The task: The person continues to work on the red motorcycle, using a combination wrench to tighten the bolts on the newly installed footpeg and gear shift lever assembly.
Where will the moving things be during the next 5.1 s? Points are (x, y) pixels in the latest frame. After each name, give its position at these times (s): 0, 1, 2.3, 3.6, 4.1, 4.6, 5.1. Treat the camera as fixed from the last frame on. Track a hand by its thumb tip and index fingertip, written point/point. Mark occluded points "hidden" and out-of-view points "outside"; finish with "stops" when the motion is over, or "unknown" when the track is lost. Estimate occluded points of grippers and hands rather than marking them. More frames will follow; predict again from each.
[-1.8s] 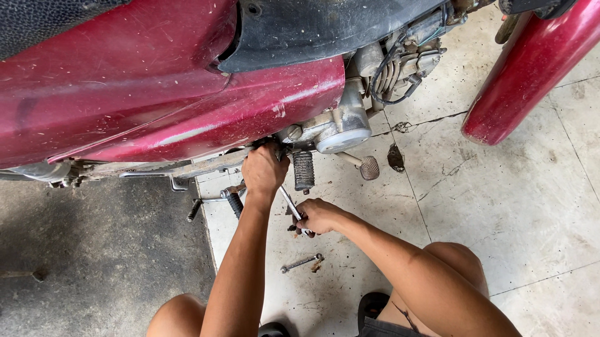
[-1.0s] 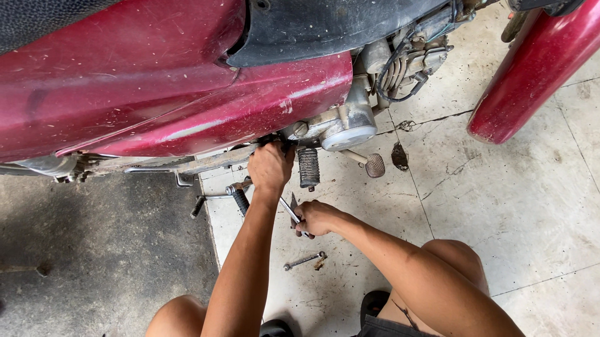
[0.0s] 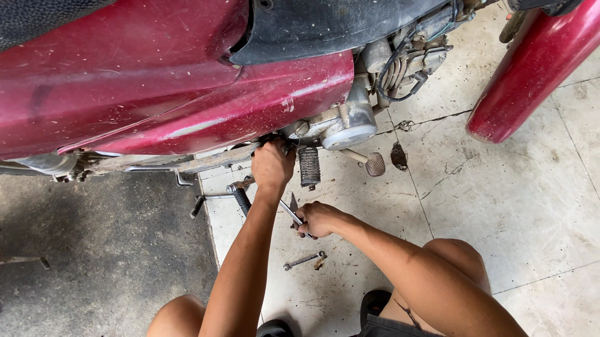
large silver combination wrench: (293, 216) (294, 213) (291, 219) (290, 224) (290, 227) (289, 230) (289, 234)
right hand: (303, 230)/(302, 231) (306, 230)/(306, 232) (306, 236)/(306, 237) (306, 240)/(306, 241) (306, 241)/(307, 243) (306, 243)/(307, 245) (309, 247)/(309, 249)

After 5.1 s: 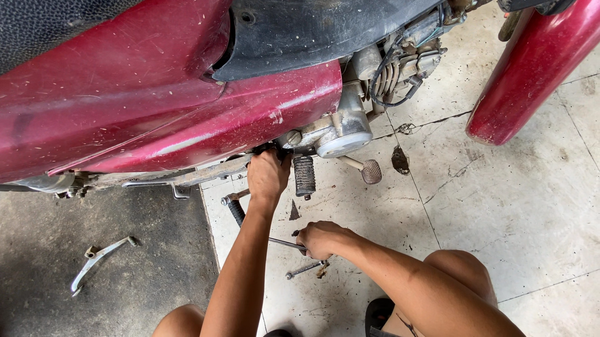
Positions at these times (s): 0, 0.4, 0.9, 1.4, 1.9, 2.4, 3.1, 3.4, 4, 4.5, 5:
large silver combination wrench: (289, 244) (291, 244) (293, 237) (291, 240) (291, 239) (290, 241) (306, 185) (302, 186) (322, 183) (288, 199) (285, 206)
right hand: (309, 257)/(309, 259) (314, 257)/(314, 259) (313, 251)/(313, 253) (313, 256)/(316, 253) (314, 253)/(315, 253) (313, 255)/(314, 254) (313, 200)/(317, 203) (307, 204)/(307, 201) (332, 197)/(332, 193) (286, 217)/(284, 213) (268, 215)/(270, 209)

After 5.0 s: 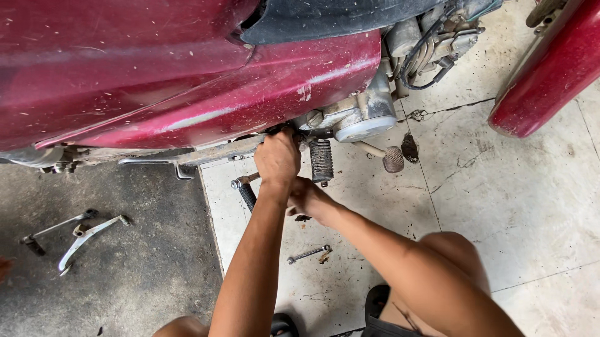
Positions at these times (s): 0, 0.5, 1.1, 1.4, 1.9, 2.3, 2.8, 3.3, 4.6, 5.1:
large silver combination wrench: (292, 190) (318, 170) (293, 178) (326, 172) (312, 169) (293, 179) (312, 167) (331, 167) (296, 180) (299, 172)
right hand: (275, 199)/(276, 192) (332, 191)/(328, 191) (286, 195)/(288, 201) (339, 186)/(334, 181) (316, 188)/(314, 191) (285, 195)/(284, 192) (326, 193)/(323, 208) (339, 182)/(334, 186) (292, 195)/(291, 204) (292, 187)/(297, 197)

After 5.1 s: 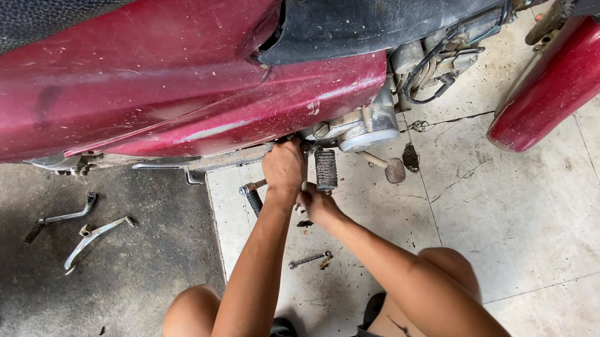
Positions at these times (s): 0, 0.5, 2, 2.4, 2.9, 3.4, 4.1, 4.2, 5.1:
large silver combination wrench: (305, 180) (324, 176) (327, 176) (321, 174) (314, 173) (319, 170) (304, 172) (302, 173) (326, 169)
right hand: (298, 194)/(302, 203) (332, 196)/(326, 199) (340, 192)/(333, 198) (289, 206)/(286, 209) (317, 204)/(315, 213) (313, 204)/(322, 197) (281, 200)/(281, 202) (286, 200)/(289, 197) (318, 203)/(325, 192)

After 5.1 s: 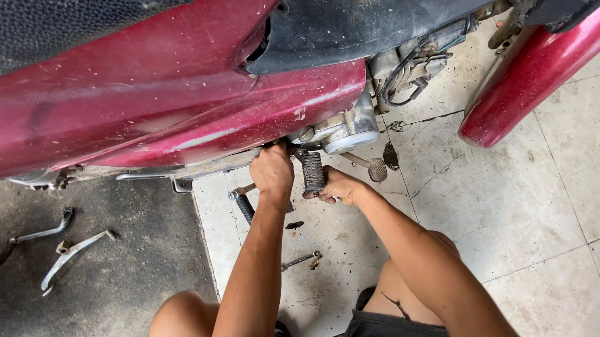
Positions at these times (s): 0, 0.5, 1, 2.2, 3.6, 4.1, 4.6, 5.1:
large silver combination wrench: (311, 173) hidden hidden (299, 172) (297, 174) (289, 174) (291, 175) (297, 172)
left hand: (278, 161)/(285, 160) (286, 162)/(287, 162) (284, 163)/(291, 165) (280, 192)/(287, 180) (267, 185)/(289, 163) (263, 187)/(285, 171) (272, 184)/(289, 174) (272, 182)/(291, 168)
right hand: (305, 207)/(311, 196) (267, 199)/(272, 200) (258, 217)/(258, 219) (303, 189)/(301, 202) (277, 204)/(288, 206) (266, 200)/(276, 207) (271, 201)/(278, 209) (292, 187)/(295, 199)

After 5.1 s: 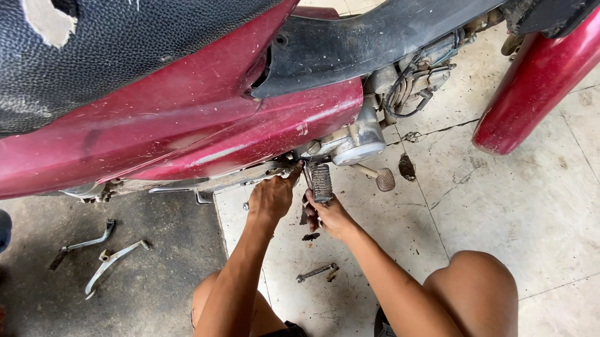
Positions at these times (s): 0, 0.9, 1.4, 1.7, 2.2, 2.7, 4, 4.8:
large silver combination wrench: (308, 183) (302, 187) (298, 188) (309, 186) (310, 180) (312, 180) (304, 187) (300, 189)
left hand: (283, 192)/(302, 178) (281, 193)/(288, 196) (284, 192)/(283, 202) (284, 192)/(283, 202) (286, 190)/(298, 180) (284, 187)/(303, 172) (282, 192)/(301, 177) (282, 193)/(290, 198)
right hand: (304, 197)/(307, 209) (280, 209)/(291, 215) (279, 215)/(292, 216) (303, 225)/(318, 221) (306, 221)/(317, 207) (310, 219)/(316, 212) (284, 210)/(293, 215) (281, 202)/(285, 211)

